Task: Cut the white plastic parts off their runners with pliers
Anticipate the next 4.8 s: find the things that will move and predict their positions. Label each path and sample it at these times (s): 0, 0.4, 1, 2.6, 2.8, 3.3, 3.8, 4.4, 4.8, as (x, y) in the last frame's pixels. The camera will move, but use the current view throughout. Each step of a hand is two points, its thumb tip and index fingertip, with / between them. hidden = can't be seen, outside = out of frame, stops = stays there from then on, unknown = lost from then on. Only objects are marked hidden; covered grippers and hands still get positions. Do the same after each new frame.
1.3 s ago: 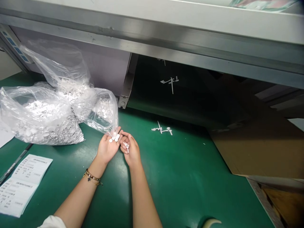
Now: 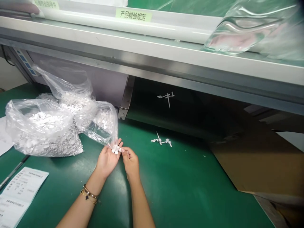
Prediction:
small white plastic piece with stem: (122, 150) (133, 160) (94, 117) hidden hidden hidden hidden hidden (122, 154)
right hand: (121, 149)/(117, 151) (135, 148)/(132, 149) (94, 113)/(100, 112) (120, 151)/(118, 149) (123, 149)/(121, 147) (114, 153)/(110, 150) (112, 157)/(111, 152) (115, 156)/(115, 153) (121, 152)/(124, 148)

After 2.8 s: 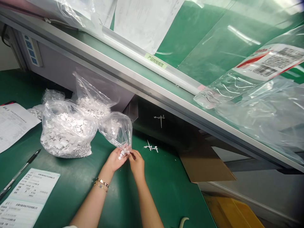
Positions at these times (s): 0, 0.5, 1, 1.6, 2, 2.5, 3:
right hand: (129, 153)/(127, 152) (124, 156)/(119, 153) (120, 159)/(117, 155) (122, 158)/(121, 156) (129, 156)/(130, 152) (131, 153)/(131, 154) (128, 154)/(125, 151)

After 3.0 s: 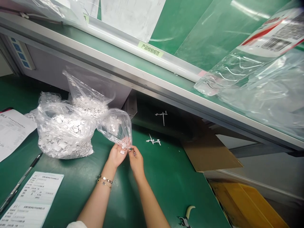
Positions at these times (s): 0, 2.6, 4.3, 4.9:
handful of small white plastic parts: (123, 149) (116, 149) hidden hidden
left hand: (122, 142)/(126, 137) (114, 140)/(116, 139) (113, 140)/(115, 137) (125, 143)/(127, 142)
right hand: (129, 151)/(126, 147) (116, 145)/(110, 144) (106, 157)/(96, 154) (142, 164)/(139, 155)

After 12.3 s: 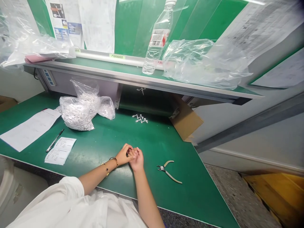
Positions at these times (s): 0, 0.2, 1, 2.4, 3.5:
right hand: (135, 147)/(136, 153) (133, 149)/(137, 158) (132, 150)/(136, 160) (132, 149)/(134, 158) unknown

